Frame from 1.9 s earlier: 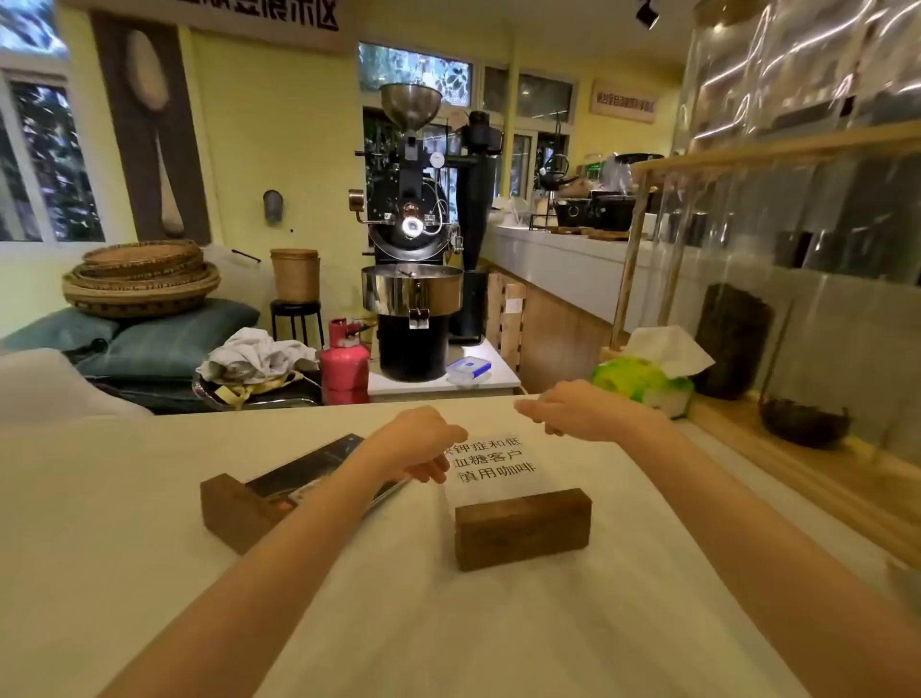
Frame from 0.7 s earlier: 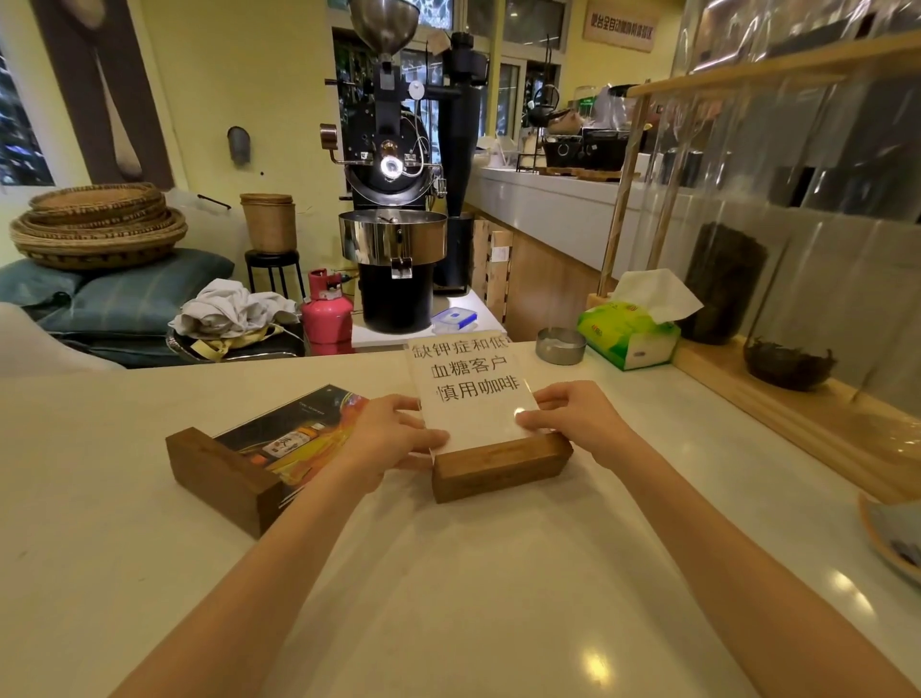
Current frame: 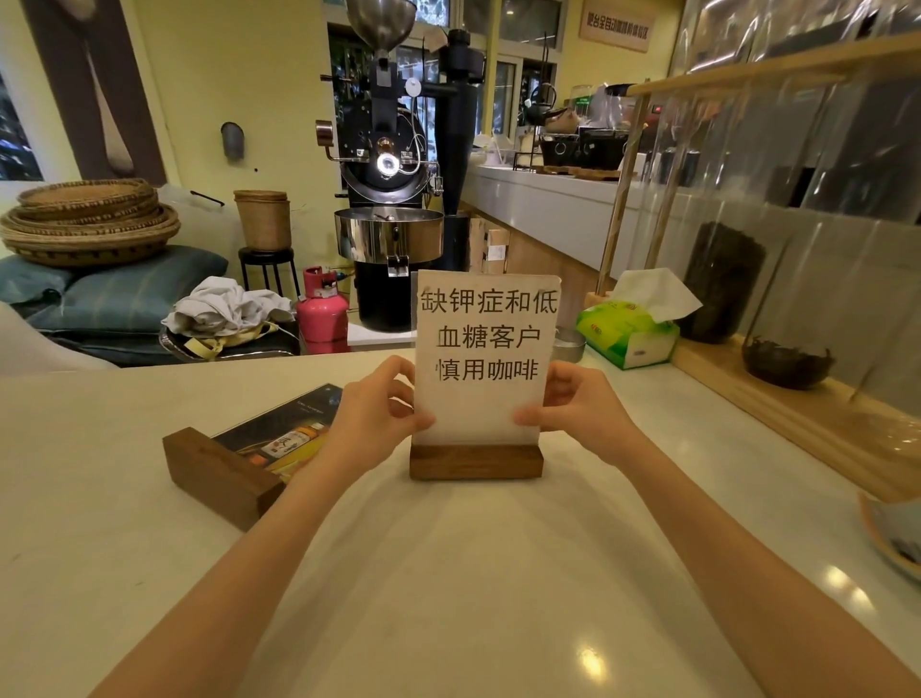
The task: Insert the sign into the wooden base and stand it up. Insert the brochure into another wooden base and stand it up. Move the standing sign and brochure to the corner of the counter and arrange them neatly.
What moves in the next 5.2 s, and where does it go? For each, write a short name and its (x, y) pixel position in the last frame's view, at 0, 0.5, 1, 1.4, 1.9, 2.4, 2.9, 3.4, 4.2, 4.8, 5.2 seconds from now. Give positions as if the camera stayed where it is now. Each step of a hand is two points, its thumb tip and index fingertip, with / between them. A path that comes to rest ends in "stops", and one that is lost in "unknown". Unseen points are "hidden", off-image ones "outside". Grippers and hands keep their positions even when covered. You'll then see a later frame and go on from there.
white text sign with wooden base: (482, 377) (483, 385) (487, 384) (487, 384) (487, 384) (487, 384) (487, 384) (487, 384) (487, 384) (494, 385) (550, 386)
orange and black brochure with wooden base: (269, 450) (269, 450) (269, 450) (269, 450) (268, 449) (267, 414) (277, 396) (279, 407) (297, 410) (317, 400) (392, 377)
left hand: (435, 415)/(421, 384) (435, 423)/(431, 387) (385, 405)/(386, 389) (267, 410)/(269, 398) (265, 425)/(263, 407) (261, 410)/(266, 382) (281, 405)/(273, 370) (288, 417)/(279, 377) (316, 464)/(245, 342) (332, 457)/(269, 342) (397, 434)/(343, 325)
right hand: (513, 421)/(515, 383) (514, 430)/(508, 388) (473, 444)/(482, 442) (327, 464)/(333, 477) (300, 472)/(321, 459) (314, 440)/(344, 413) (328, 437)/(349, 396) (331, 451)/(349, 409) (525, 429)/(549, 401) (530, 434)/(526, 400) (586, 434)/(580, 397)

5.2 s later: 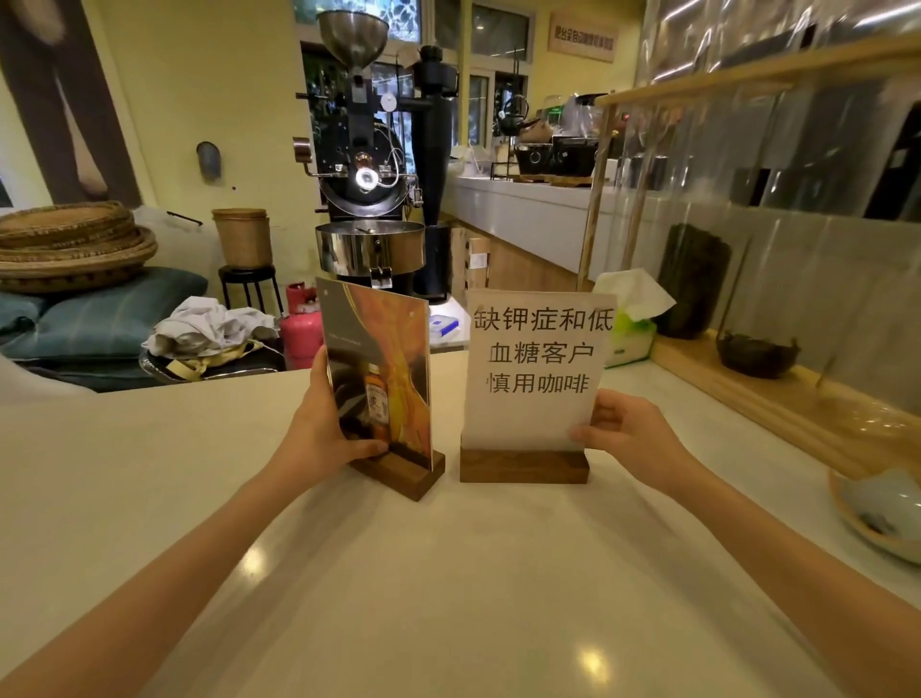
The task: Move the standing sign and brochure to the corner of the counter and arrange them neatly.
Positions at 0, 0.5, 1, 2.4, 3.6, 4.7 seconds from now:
white text sign with wooden base: (534, 387) (639, 377) (726, 371) (805, 378) stops
orange and black brochure with wooden base: (380, 386) (511, 356) (599, 340) (685, 333) (706, 323) (705, 321)
left hand: (388, 443)/(329, 338) (513, 406)/(481, 321) (596, 387)/(567, 309) (676, 378)/(657, 360) (690, 375)/(678, 375) (724, 408)/(740, 400)
right hand: (570, 432)/(563, 397) (668, 423)/(665, 389) (749, 421)/(747, 393) (842, 307)/(897, 257) (740, 265)/(740, 271) (808, 298)/(819, 293)

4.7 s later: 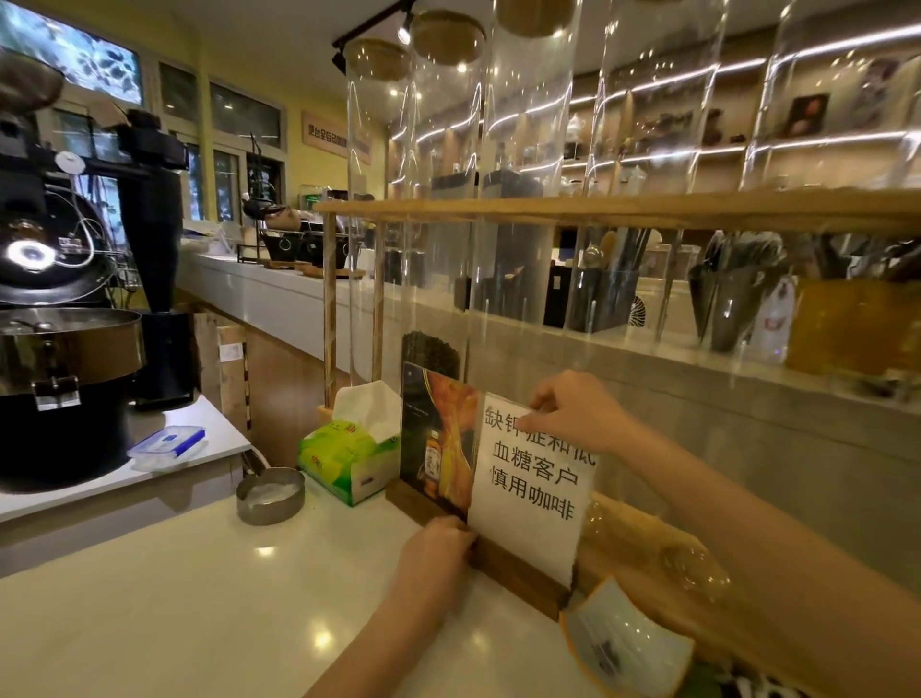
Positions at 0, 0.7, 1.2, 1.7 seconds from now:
left hand: (470, 541)/(484, 522) (464, 539)/(475, 523) (465, 536)/(470, 528) (453, 545)/(447, 515)
right hand: (514, 423)/(522, 416) (515, 418)/(522, 422) (513, 422)/(523, 424) (494, 424)/(497, 377)

